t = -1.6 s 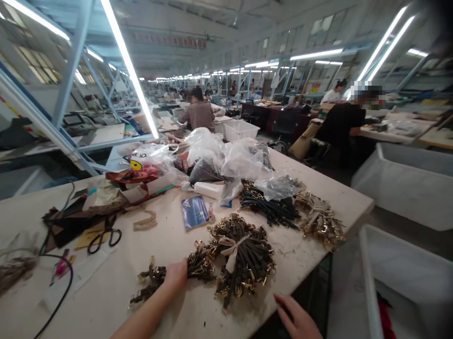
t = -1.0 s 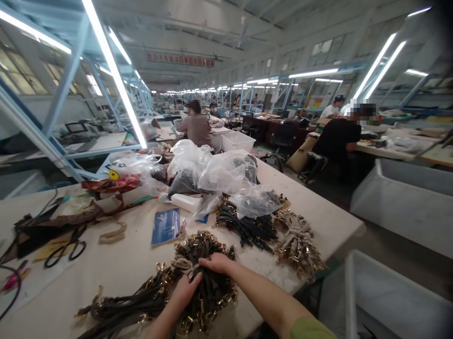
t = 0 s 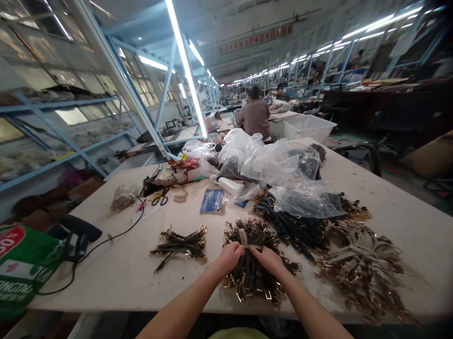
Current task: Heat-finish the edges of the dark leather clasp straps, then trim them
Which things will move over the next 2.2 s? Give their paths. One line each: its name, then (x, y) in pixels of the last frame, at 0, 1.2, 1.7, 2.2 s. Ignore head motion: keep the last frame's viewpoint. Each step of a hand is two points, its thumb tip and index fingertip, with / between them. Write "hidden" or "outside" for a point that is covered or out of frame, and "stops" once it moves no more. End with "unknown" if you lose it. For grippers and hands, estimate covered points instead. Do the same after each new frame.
large tied bundle of dark clasp straps: (253, 259) (253, 225) stops
left hand: (243, 249)/(244, 257) (224, 199)/(224, 199) (202, 204)/(198, 203) (193, 203)/(193, 204)

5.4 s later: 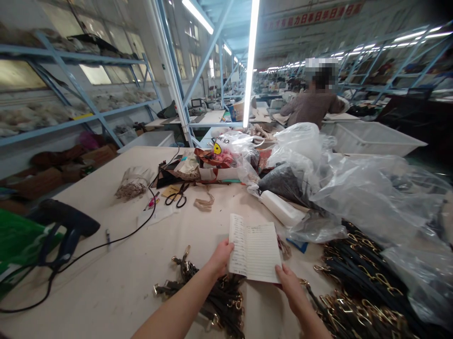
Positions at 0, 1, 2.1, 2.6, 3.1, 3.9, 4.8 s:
blue-covered notebook: (253, 250) (244, 236) hidden (235, 226) stops
pen: (108, 238) (108, 238) (108, 238) (108, 238) (120, 247) (251, 226) (259, 211)
pink thread snips: (283, 247) (278, 237) hidden hidden (278, 239) stops
left hand: (238, 247)/(241, 243) (225, 231)/(226, 225) unknown
right hand: (276, 264)/(271, 264) (285, 243)/(284, 243) unknown

